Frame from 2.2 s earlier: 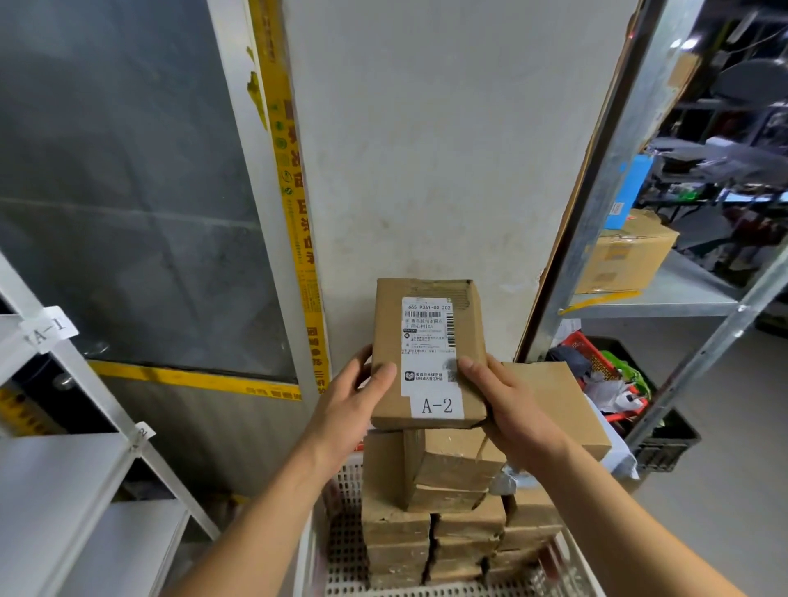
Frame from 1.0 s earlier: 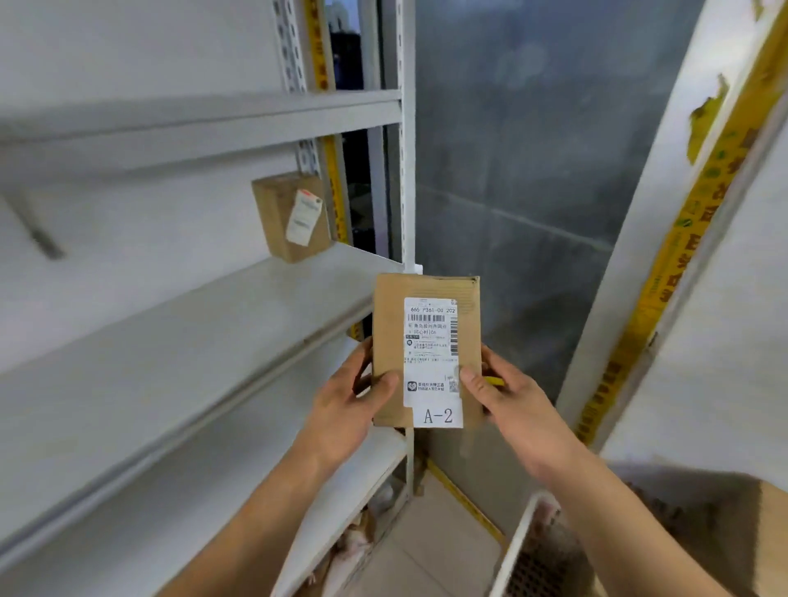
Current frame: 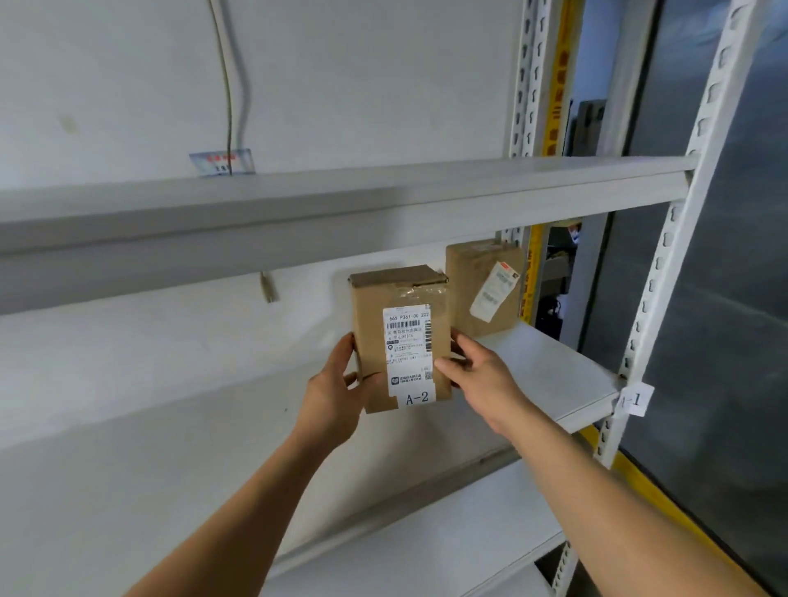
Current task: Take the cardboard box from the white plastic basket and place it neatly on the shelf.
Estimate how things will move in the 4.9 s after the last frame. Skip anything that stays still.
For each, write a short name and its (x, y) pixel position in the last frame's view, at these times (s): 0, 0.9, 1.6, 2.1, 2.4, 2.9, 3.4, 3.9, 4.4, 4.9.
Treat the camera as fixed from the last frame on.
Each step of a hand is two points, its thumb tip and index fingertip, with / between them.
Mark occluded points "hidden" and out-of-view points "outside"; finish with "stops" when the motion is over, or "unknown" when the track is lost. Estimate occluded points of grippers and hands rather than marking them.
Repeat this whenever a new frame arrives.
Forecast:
cardboard box with A-2 label: (401, 340) (424, 303) stops
left hand: (376, 370)/(364, 329) (409, 330)/(393, 298) (412, 331)/(391, 299) (405, 352)/(405, 356) (432, 394)/(436, 384) outside unknown
right hand: (439, 364)/(440, 330) (458, 314)/(461, 301) (458, 311)/(463, 300) (472, 342)/(469, 335) (516, 425)/(516, 412) outside unknown

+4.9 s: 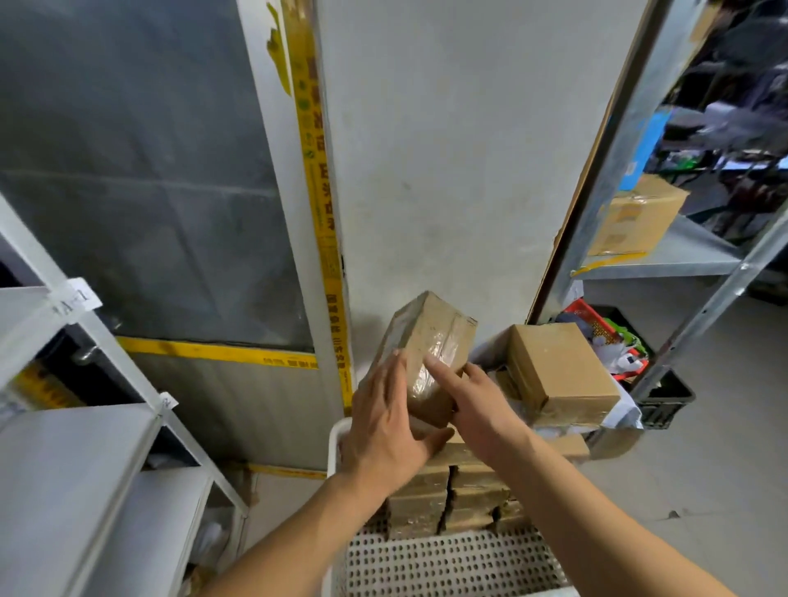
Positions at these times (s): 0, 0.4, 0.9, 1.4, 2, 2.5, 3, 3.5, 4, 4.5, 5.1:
cardboard box with white label: (422, 354) (403, 359) (365, 397) (317, 392) (52, 452) outside outside outside outside outside outside
left hand: (449, 424)/(395, 349) (377, 380)/(349, 338) (348, 401)/(338, 348) (259, 357)/(207, 327) outside unknown
right hand: (428, 360)/(421, 356) (425, 354)/(415, 354) (388, 358)/(406, 285) (336, 382)/(332, 347) (67, 477)/(70, 421) outside outside outside outside outside outside

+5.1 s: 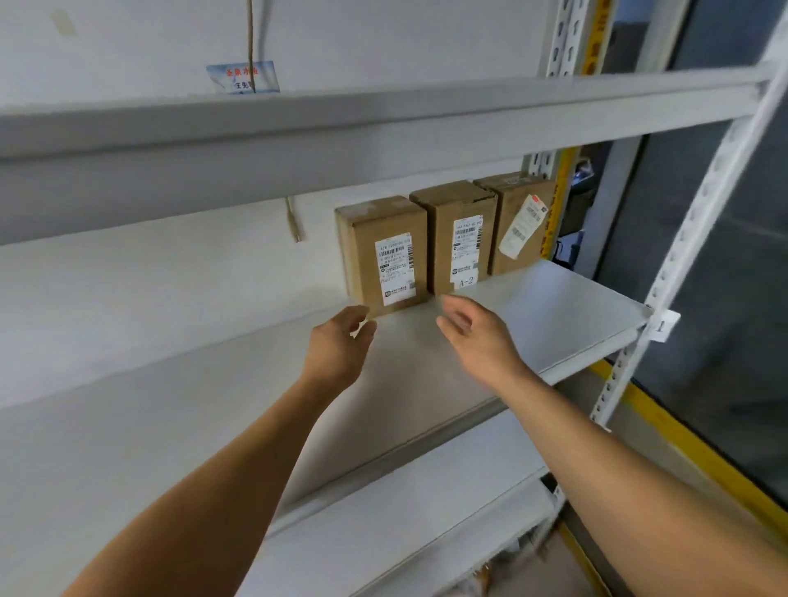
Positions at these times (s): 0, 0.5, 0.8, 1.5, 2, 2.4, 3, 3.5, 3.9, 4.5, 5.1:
left hand: (371, 322)/(366, 313) (515, 442)/(516, 416) outside unknown
right hand: (439, 319)/(441, 298) (618, 489)/(623, 453) outside unknown

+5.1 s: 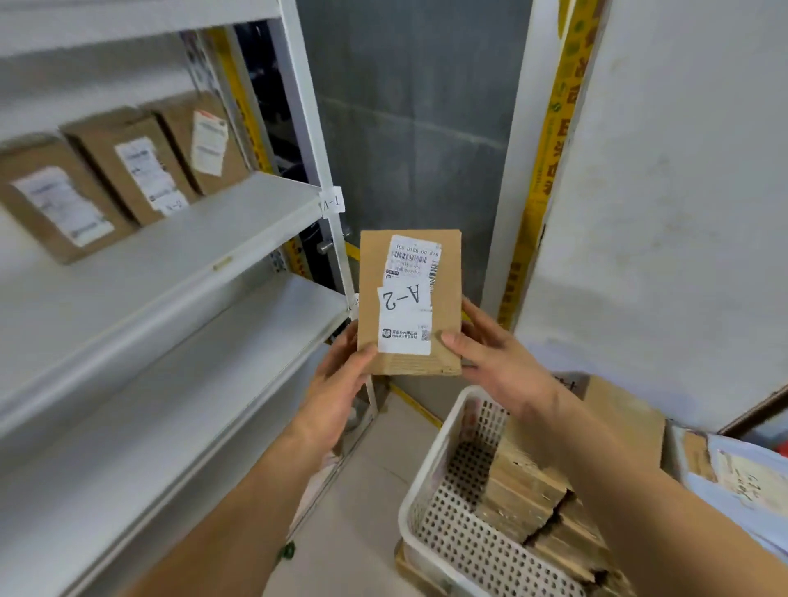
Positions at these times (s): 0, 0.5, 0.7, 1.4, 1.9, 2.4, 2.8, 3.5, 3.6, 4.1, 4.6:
cardboard box with upside-down A-2 label: (410, 302) (175, 271) (40, 271) outside outside outside outside outside stops
left hand: (378, 346)/(371, 320) (151, 331)/(148, 292) (29, 341)/(14, 293) outside outside outside outside outside outside (170, 331)/(181, 318) (441, 375)/(443, 359)
right hand: (442, 341)/(451, 298) (225, 301)/(252, 251) (106, 290)/(125, 242) outside outside/(8, 240) outside/(17, 221) outside/(15, 224) (42, 267)/(50, 257) (58, 280)/(69, 266) (253, 331)/(267, 313) (507, 397)/(514, 386)

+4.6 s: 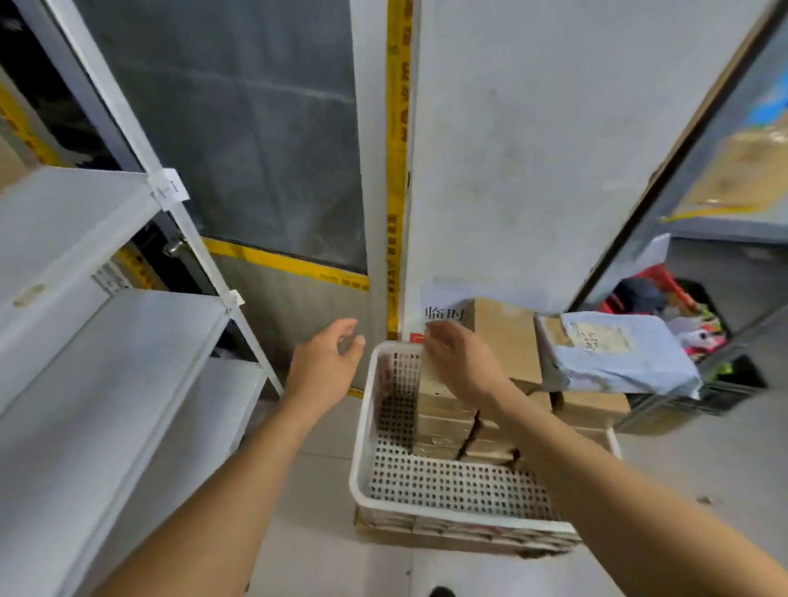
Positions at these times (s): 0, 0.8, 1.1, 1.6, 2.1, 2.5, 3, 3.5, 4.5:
pale blue plastic-wrapped parcel: (616, 352) (639, 339) (632, 343) (636, 346) (635, 336) (548, 311) (362, 276) outside outside
left hand: (360, 336)/(356, 322) (590, 330)/(583, 310) (593, 329)/(584, 316) (613, 334)/(609, 326) (600, 343)/(608, 312) (520, 339)/(518, 291) (349, 325)/(325, 275) outside unknown
right hand: (424, 335)/(426, 324) (626, 368)/(629, 370) (608, 359)/(612, 366) (624, 365)/(626, 360) (643, 379)/(649, 360) (567, 348)/(565, 330) (403, 305)/(392, 275) outside outside

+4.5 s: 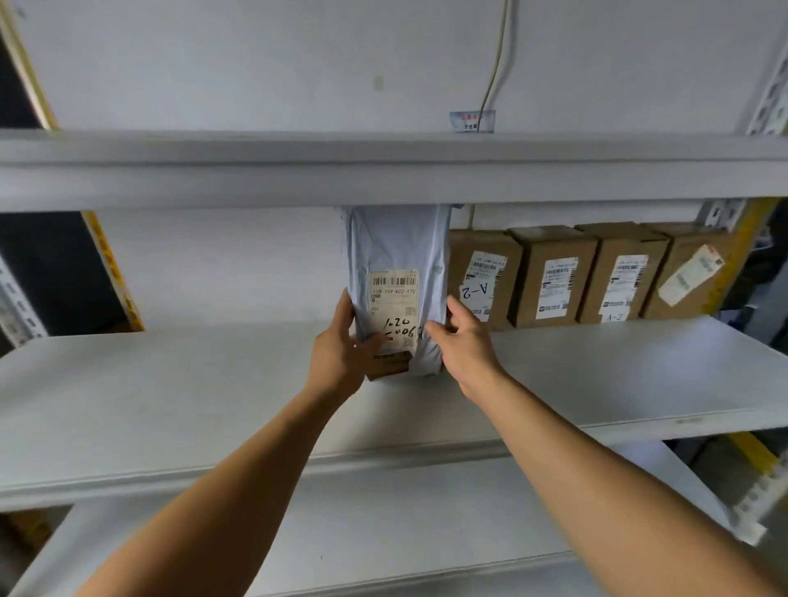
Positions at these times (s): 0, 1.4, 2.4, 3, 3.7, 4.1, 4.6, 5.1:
pale blue plastic-wrapped parcel: (398, 291) (411, 270) (417, 279) (417, 279) hidden hidden hidden hidden
left hand: (379, 338)/(369, 292) (394, 304)/(379, 261) (440, 340)/(426, 318) (760, 576)/(738, 521) unknown
right hand: (427, 321)/(434, 295) (430, 290)/(443, 273) (490, 339)/(494, 318) outside unknown

